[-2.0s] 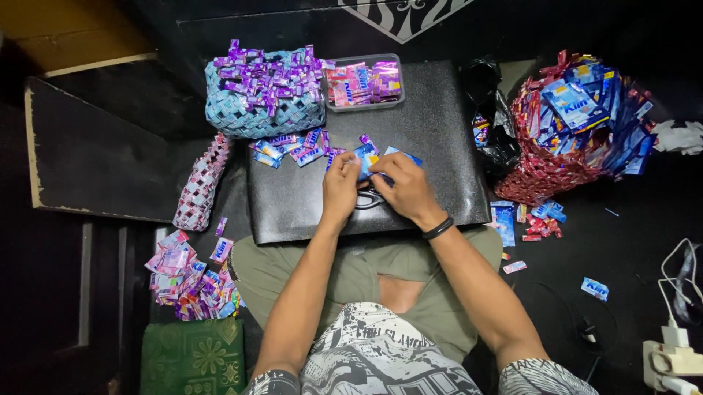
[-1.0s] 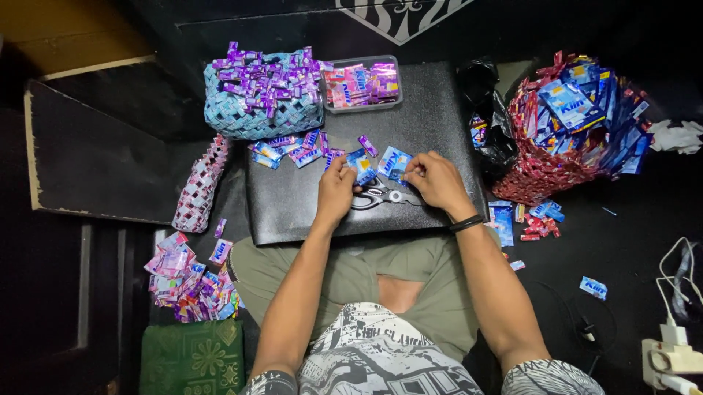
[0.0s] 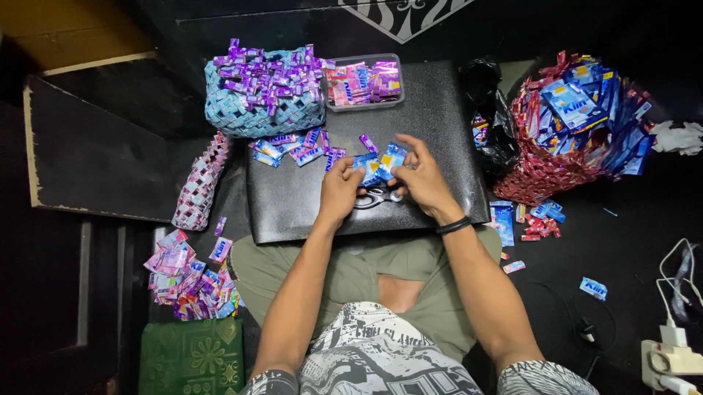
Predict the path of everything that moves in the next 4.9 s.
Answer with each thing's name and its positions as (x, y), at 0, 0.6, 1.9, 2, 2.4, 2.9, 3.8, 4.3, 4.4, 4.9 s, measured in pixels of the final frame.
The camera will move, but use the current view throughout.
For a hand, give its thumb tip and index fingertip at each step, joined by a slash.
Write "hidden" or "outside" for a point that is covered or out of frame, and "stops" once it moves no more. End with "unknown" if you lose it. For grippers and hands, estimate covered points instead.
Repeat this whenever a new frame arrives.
stack of blue sachet pieces: (369, 169) (370, 165) (374, 157) (376, 158) (378, 158) (385, 162) (388, 151) (390, 150) (403, 134) (417, 120)
left hand: (362, 170)/(358, 163) (364, 168)/(358, 161) (365, 163)/(371, 156) (365, 160)/(372, 155) (373, 165)/(379, 160) (382, 161)/(387, 153) (389, 157)/(387, 150) (383, 148)/(381, 143) (371, 150)/(369, 143) (393, 172)/(405, 148)
right hand: (394, 170)/(398, 139) (392, 158)/(391, 154) (385, 155)/(385, 154) (383, 156)/(385, 154) (383, 163)/(390, 158) (391, 142)/(386, 133) (394, 160)/(395, 158) (403, 153)/(402, 150) (417, 141)/(418, 137) (434, 124)/(439, 118)

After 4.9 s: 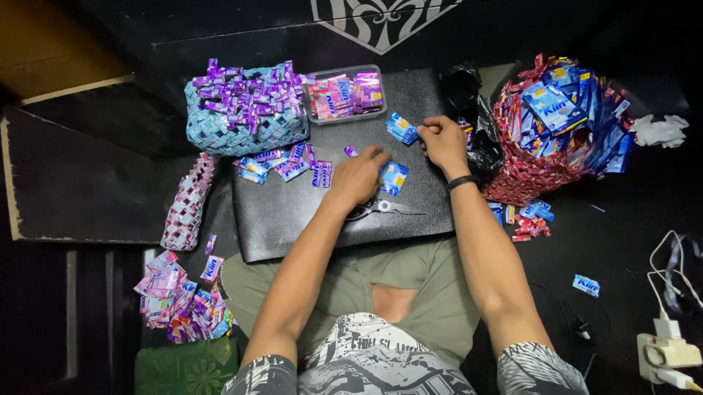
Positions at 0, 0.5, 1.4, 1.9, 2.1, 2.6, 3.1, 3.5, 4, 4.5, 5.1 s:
black and white scissors: (378, 206) (380, 206) (374, 204) (397, 207) (409, 206) (397, 217) stops
blue sachet with yellow spot: (392, 177) (392, 180) (372, 156) (360, 153) (369, 157) (386, 172) (389, 179) (389, 181) (380, 179) (383, 185) (384, 189)
left hand: (380, 182)/(390, 157) (377, 182)/(381, 162) (376, 172)/(363, 160) (362, 167)/(343, 143) (367, 165)/(362, 157) (377, 176)/(374, 165) (378, 176)/(381, 174) (377, 173)/(370, 160) (379, 176)/(372, 166) (378, 175)/(375, 172) (379, 175)/(379, 175)
right hand: (418, 131)/(423, 125) (408, 213)/(413, 203) (384, 190)/(384, 184) (395, 226)/(385, 210) (407, 225)/(399, 215) (406, 190)/(411, 175) (408, 168)/(403, 171) (400, 169)/(397, 180) (385, 177)/(388, 175) (388, 175)/(389, 170) (391, 171)/(389, 174)

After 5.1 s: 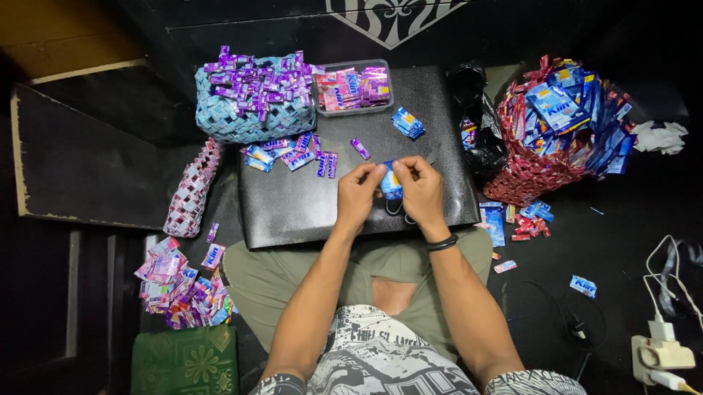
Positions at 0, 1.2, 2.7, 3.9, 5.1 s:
black and white scissors: (400, 204) (400, 204) (431, 190) (400, 215) (393, 205)
blue sachet with yellow spot: (390, 179) (399, 166) (367, 154) (359, 152) (364, 157)
left hand: (384, 167)/(385, 167) (397, 181)/(391, 177) (366, 159)/(364, 163) (358, 156)/(361, 162) (367, 163)/(367, 166)
right hand: (396, 163)/(394, 166) (410, 150)/(410, 154) (434, 219)/(440, 191) (410, 233)/(389, 219) (393, 227)/(379, 212)

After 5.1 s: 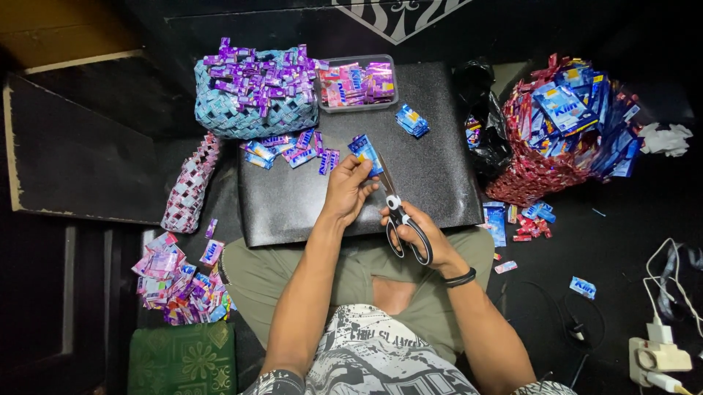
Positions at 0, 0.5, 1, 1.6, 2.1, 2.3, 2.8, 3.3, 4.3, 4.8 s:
black and white scissors: (397, 208) (397, 210) (397, 209) (399, 208) (400, 208) (400, 208) (402, 209) (402, 208) (401, 173) (399, 171)
blue sachet with yellow spot: (366, 156) (365, 157) (367, 161) (370, 165) (372, 169) (372, 169) (375, 173) (376, 177) (371, 168) (391, 179)
left hand: (369, 161)/(368, 165) (368, 162)/(369, 165) (370, 165)/(369, 168) (374, 170)/(372, 172) (375, 174)/(373, 176) (374, 174)/(373, 176) (377, 178)/(376, 179) (378, 181)/(376, 182) (373, 174)/(370, 175) (382, 179)/(385, 181)
right hand: (394, 228)/(380, 213) (395, 229)/(383, 216) (396, 228)/(384, 215) (396, 228)/(386, 215) (396, 227)/(388, 214) (395, 227)/(388, 215) (396, 229)/(390, 214) (395, 228)/(390, 212) (401, 195)/(410, 182) (399, 184)/(397, 178)

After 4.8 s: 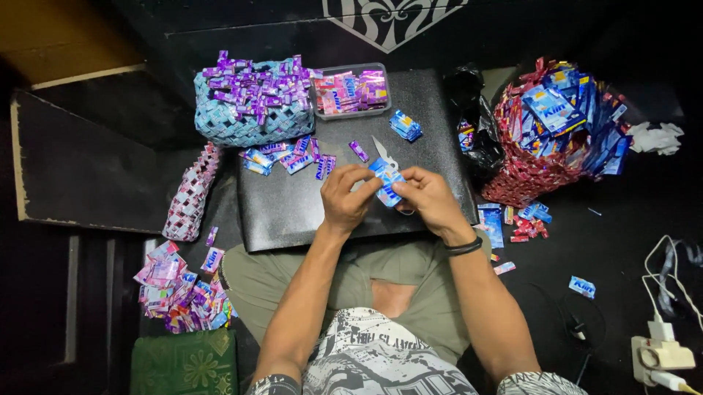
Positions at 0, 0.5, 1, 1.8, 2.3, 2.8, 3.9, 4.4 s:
blue sachet with yellow spot: (387, 181) (397, 162) (384, 175) (362, 173) (365, 177) (368, 169) (387, 171) (384, 172)
blue sachet piece with Klin logo: hidden (379, 174) (383, 174) (418, 126) (401, 127) stops
left hand: (378, 180)/(381, 182) (378, 171)/(373, 168) (382, 171)/(380, 177) (357, 174)/(358, 167) (359, 178)/(353, 165) (362, 166)/(357, 163) (386, 172)/(383, 170) (378, 171)/(375, 158)
right hand: (395, 186)/(393, 180) (402, 176)/(404, 175) (392, 185)/(390, 176) (426, 134)/(432, 129) (413, 126)/(420, 125) (382, 165)/(384, 158) (398, 160)/(398, 149) (395, 169)/(395, 164)

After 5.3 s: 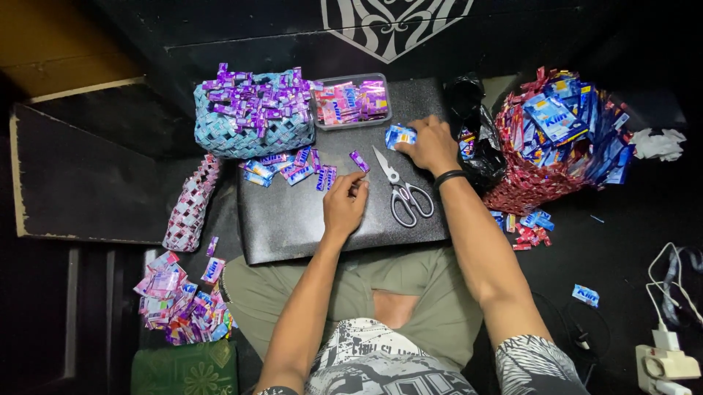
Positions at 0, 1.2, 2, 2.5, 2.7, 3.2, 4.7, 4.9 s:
stack of blue sachet pieces: (400, 138) (398, 143) (384, 170) (367, 175) (356, 173) (370, 184) (365, 182) (364, 181)
left hand: (365, 184)/(363, 175) (368, 186)/(367, 179) (379, 165)/(378, 149) (358, 156)/(370, 149) (347, 154)/(359, 151) (355, 153)/(376, 162) (368, 171)/(374, 165) (371, 171)/(371, 163)
right hand: (400, 147)/(410, 127) (404, 154)/(412, 147) (378, 165)/(378, 169) (376, 173)/(377, 173) (379, 172)/(382, 175) (377, 179)/(377, 161) (367, 201)/(373, 195) (370, 199)/(373, 189)

